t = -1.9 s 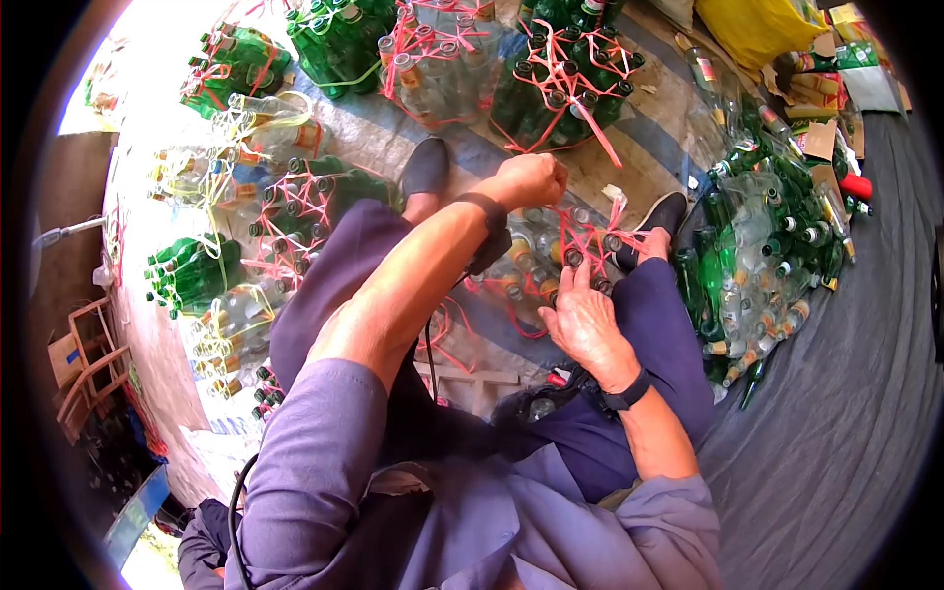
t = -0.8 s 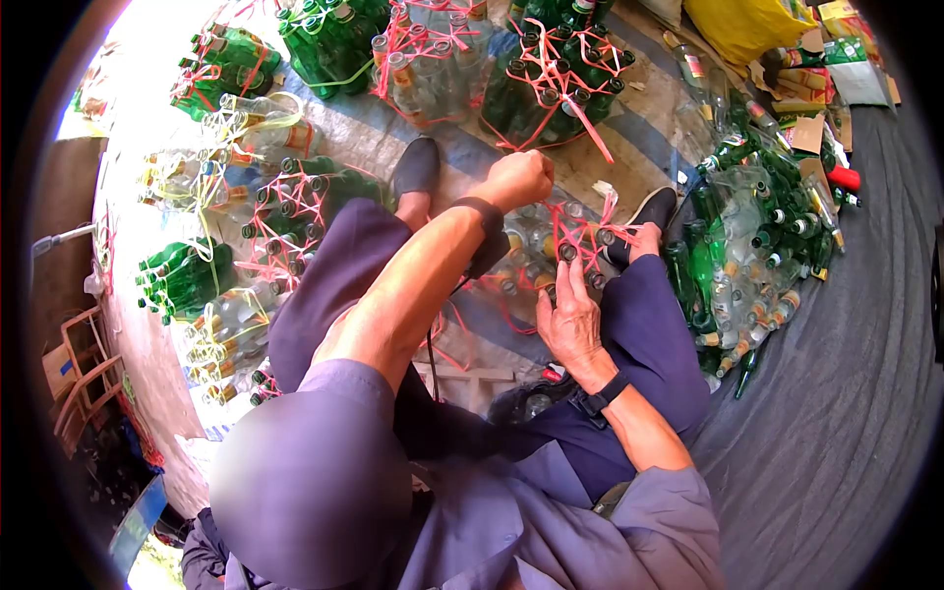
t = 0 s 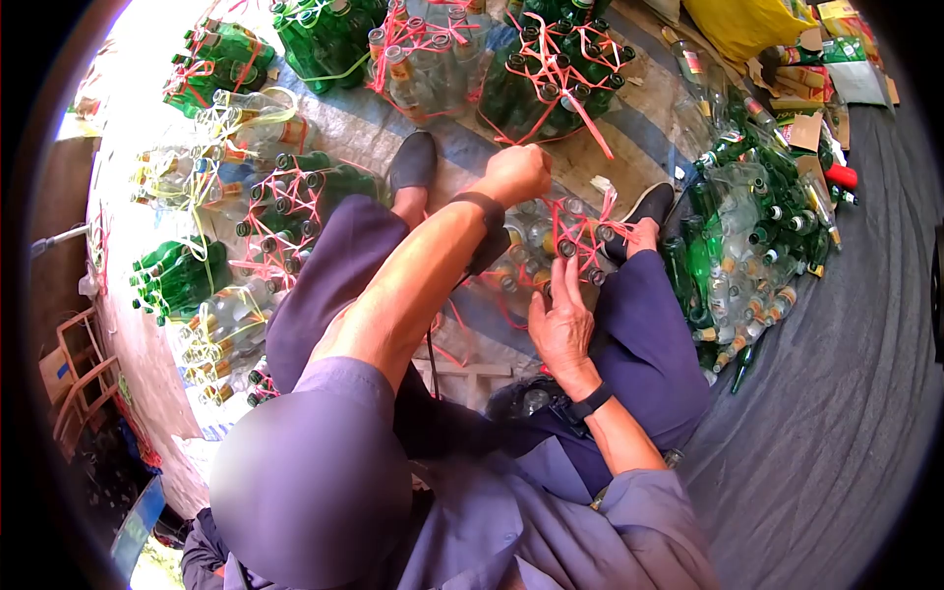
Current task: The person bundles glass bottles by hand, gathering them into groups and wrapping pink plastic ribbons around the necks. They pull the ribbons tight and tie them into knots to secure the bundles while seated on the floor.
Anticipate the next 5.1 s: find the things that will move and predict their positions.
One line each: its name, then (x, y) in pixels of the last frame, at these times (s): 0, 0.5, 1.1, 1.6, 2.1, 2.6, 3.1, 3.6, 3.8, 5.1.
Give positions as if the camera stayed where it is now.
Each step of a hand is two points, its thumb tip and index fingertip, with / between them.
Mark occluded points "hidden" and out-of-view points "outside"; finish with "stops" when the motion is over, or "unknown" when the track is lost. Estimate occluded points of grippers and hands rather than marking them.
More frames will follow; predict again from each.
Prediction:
pink plastic ribbon: (555, 214) (541, 201) (552, 202) (553, 196) (535, 180) (536, 175) (529, 178) (535, 184) (540, 194) (528, 181)
left hand: (542, 177)/(543, 176) (522, 156)/(526, 157) (547, 147)/(544, 147) (557, 151)/(555, 150) (538, 133)/(536, 126) (537, 126)/(537, 121) (529, 130)/(531, 125) (524, 136)/(526, 133) (533, 157)/(531, 155) (502, 168)/(504, 164)
right hand: (541, 290)/(559, 257) (583, 253)/(595, 237) (570, 247)/(575, 235) (558, 226)/(574, 188) (545, 217)/(555, 194) (565, 245)/(563, 195) (573, 249)/(557, 200) (572, 244)/(560, 198) (572, 244)/(560, 200) (574, 233)/(561, 200)

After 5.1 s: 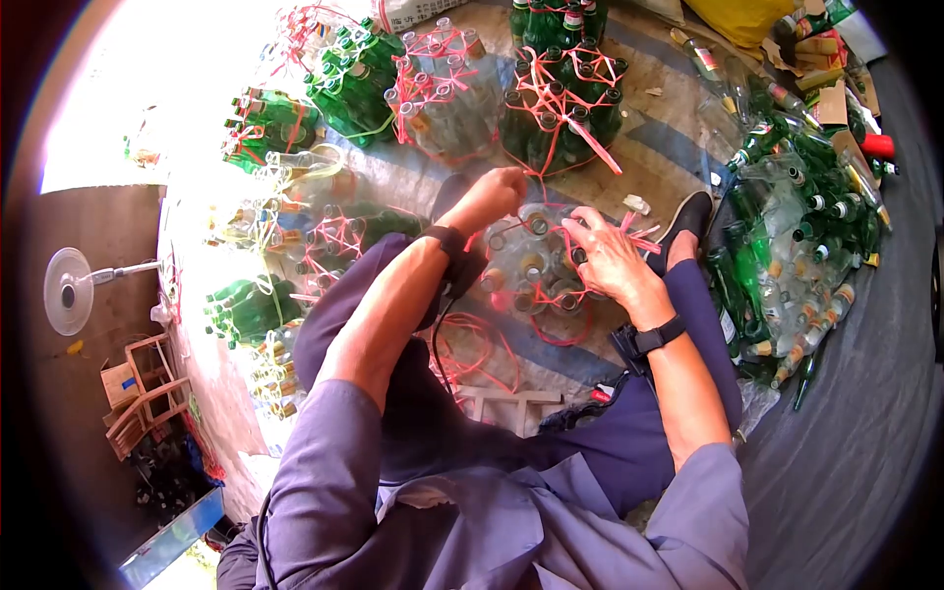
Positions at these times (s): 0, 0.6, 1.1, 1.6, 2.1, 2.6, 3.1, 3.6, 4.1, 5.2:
pink plastic ribbon: (543, 208) (534, 227) (524, 230) (523, 231) (516, 234) (505, 239) (487, 237) (512, 249) (523, 256) (533, 260)
left hand: (517, 199)/(519, 195) (521, 218)/(518, 212) (517, 218)/(520, 217) (519, 221)/(520, 216) (514, 221)/(511, 215) (494, 222)/(481, 217) (450, 221)/(451, 216) (471, 230)/(471, 229) (492, 232)/(494, 231) (501, 233)/(500, 226)
right hand: (589, 253)/(570, 222) (549, 268)/(541, 251) (530, 261)/(513, 236) (528, 259)/(508, 234) (521, 245)/(511, 239) (520, 246)/(515, 242) (523, 249)/(520, 246) (533, 252)/(538, 243) (540, 269)/(549, 263) (521, 325)/(537, 288)

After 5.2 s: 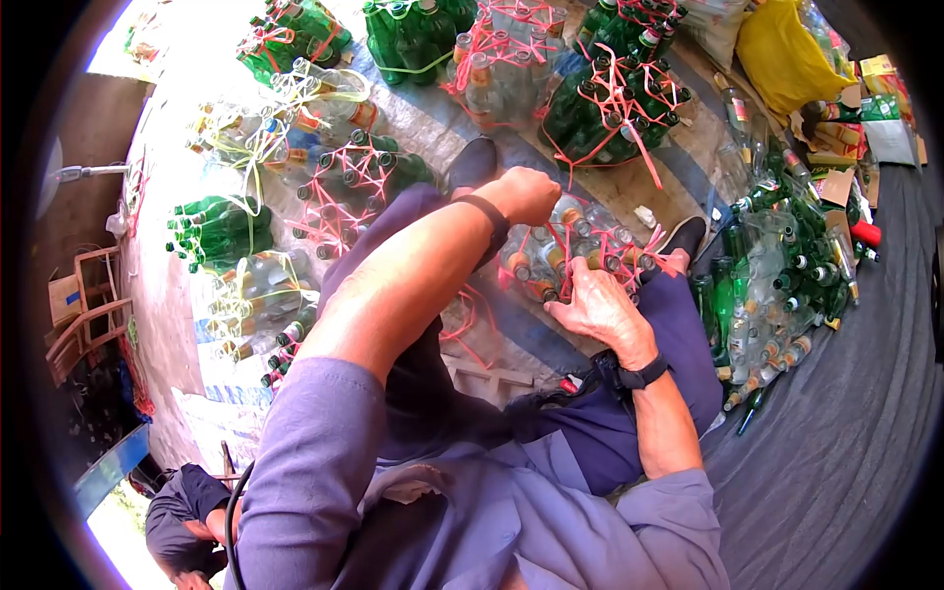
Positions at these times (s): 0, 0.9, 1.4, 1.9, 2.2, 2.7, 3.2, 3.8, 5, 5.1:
pink plastic ribbon: (562, 243) (557, 240) (553, 236) (547, 223) (558, 214) (559, 227) (553, 228) (555, 251) (549, 265) (550, 262)
left hand: (538, 209)/(536, 203) (535, 199)/(533, 196) (532, 191)/(527, 190) (517, 178)/(511, 175) (546, 162)/(535, 155) (572, 169)/(558, 180) (571, 183)/(550, 185) (544, 214)/(525, 227) (545, 237)/(534, 237) (533, 251)/(527, 247)
right hand: (555, 304)/(575, 272) (537, 304)/(550, 266) (529, 299)/(540, 265) (567, 257)/(576, 251) (563, 264)/(573, 259) (548, 258)/(572, 254) (552, 258)/(568, 264) (575, 282)/(586, 270) (558, 298)/(558, 291) (565, 296)/(564, 286)

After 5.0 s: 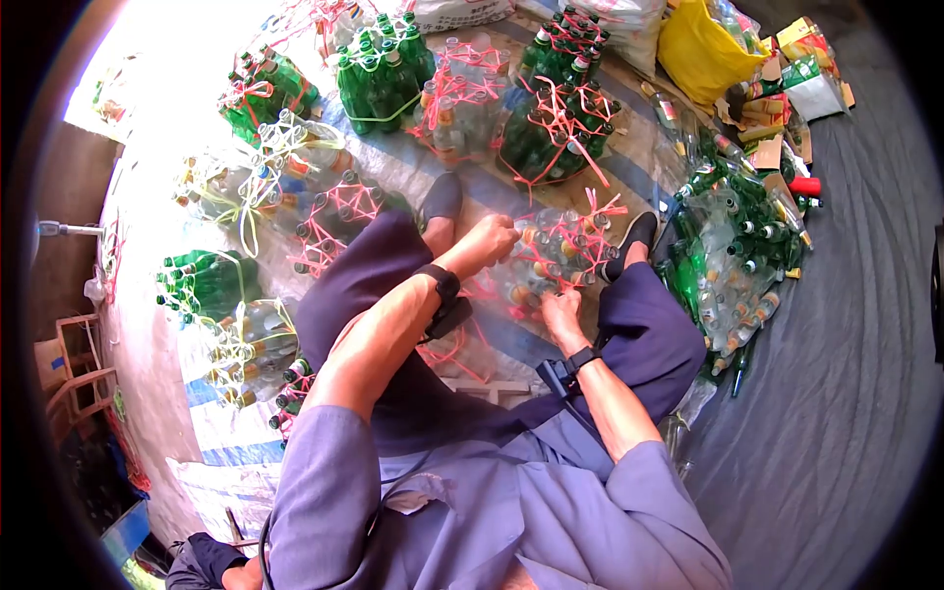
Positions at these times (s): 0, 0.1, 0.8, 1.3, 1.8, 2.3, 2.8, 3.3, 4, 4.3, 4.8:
bundle of clear glass bottles: (552, 258) (551, 258) (543, 238) stops
pink plastic ribbon: (528, 265) (528, 264) (549, 255) (552, 258) (550, 259) (552, 268) (536, 287) (527, 299) (536, 288) (526, 289) (530, 293)
left hand: (521, 241)/(511, 244) (513, 255)/(506, 253) (536, 258)/(525, 268) (535, 272)/(527, 282) (536, 285)/(528, 298) (527, 307)/(522, 308) (541, 322)/(544, 318) (546, 291)/(558, 270) (576, 253)/(572, 241) stops
right hand: (540, 292)/(539, 288) (545, 293)/(543, 285) (579, 262)/(573, 247) (579, 254)/(578, 243) (579, 254)/(580, 247) (591, 266)/(600, 267) (530, 283)/(522, 286) (527, 286)/(530, 290) (516, 295)/(515, 292) (508, 305)/(504, 296) (507, 299)/(503, 306)

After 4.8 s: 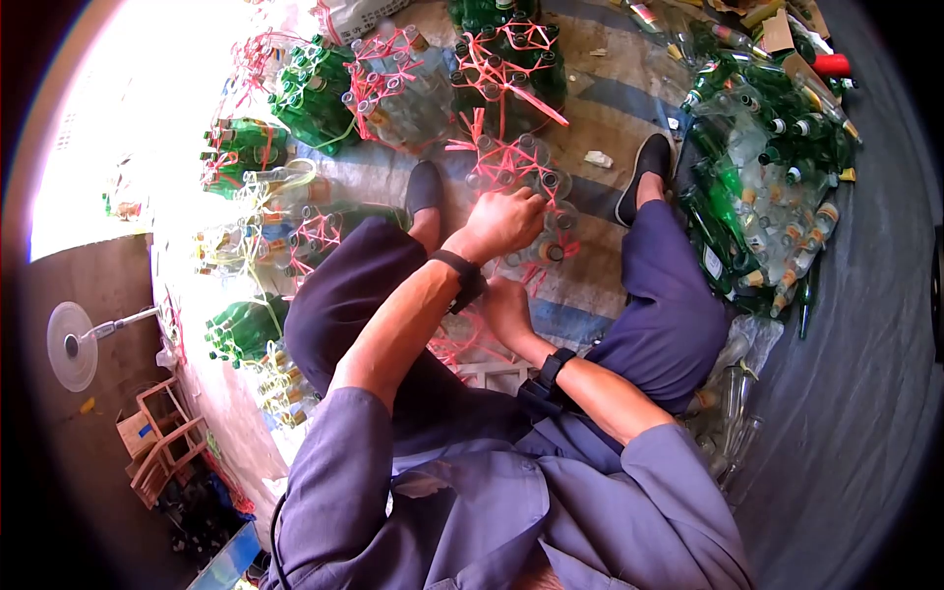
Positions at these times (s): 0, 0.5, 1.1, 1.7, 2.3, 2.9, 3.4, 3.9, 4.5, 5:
pink plastic ribbon: (510, 271) (513, 261) (535, 263) (535, 264) (536, 258) (537, 256) (523, 241) (529, 245) (539, 269) (546, 269)
left hand: (541, 212)/(535, 207) (539, 214)/(534, 207) (540, 212)/(530, 208) (539, 230)/(540, 208) (537, 264)/(563, 232) (529, 250)/(562, 227) (515, 202)/(526, 198) (529, 198)/(528, 201) (526, 222)/(532, 196) (519, 256)/(530, 203)
right hand: (484, 284)/(484, 292) (509, 267)/(512, 276) (550, 265)/(548, 276) (537, 256)/(536, 268) (533, 252)/(526, 262) (520, 250)/(515, 270) (525, 262)/(514, 266) (529, 263)/(524, 276) (546, 273)/(544, 291) (562, 275)/(562, 294)

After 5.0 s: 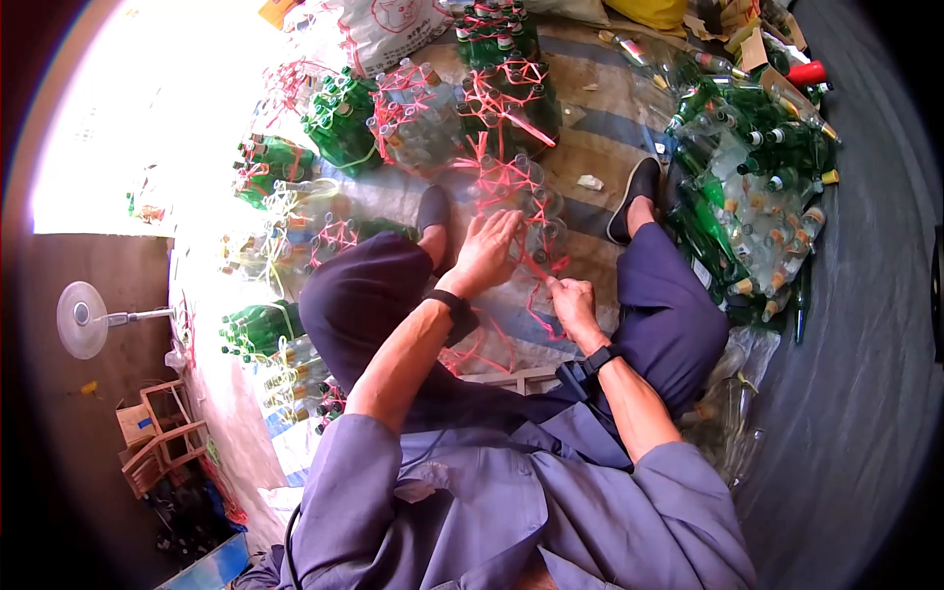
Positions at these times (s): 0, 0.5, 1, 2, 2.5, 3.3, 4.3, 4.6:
pink plastic ribbon: (535, 268) (531, 271) (529, 264) (535, 245) (529, 228) (547, 246) stops
left hand: (511, 256)/(519, 208) (506, 260)/(517, 211) (505, 257)/(515, 211) (507, 253)/(517, 211) (526, 241)/(524, 233) (531, 238)/(527, 230) (532, 239)/(537, 230) (532, 239)/(536, 229)
right hand: (550, 273)/(550, 292) (545, 282)/(549, 296) (545, 263)/(552, 270) (545, 229)/(557, 232) (532, 225)/(541, 227) (556, 237)/(557, 240) (542, 242)/(544, 248) (546, 244)/(550, 249)

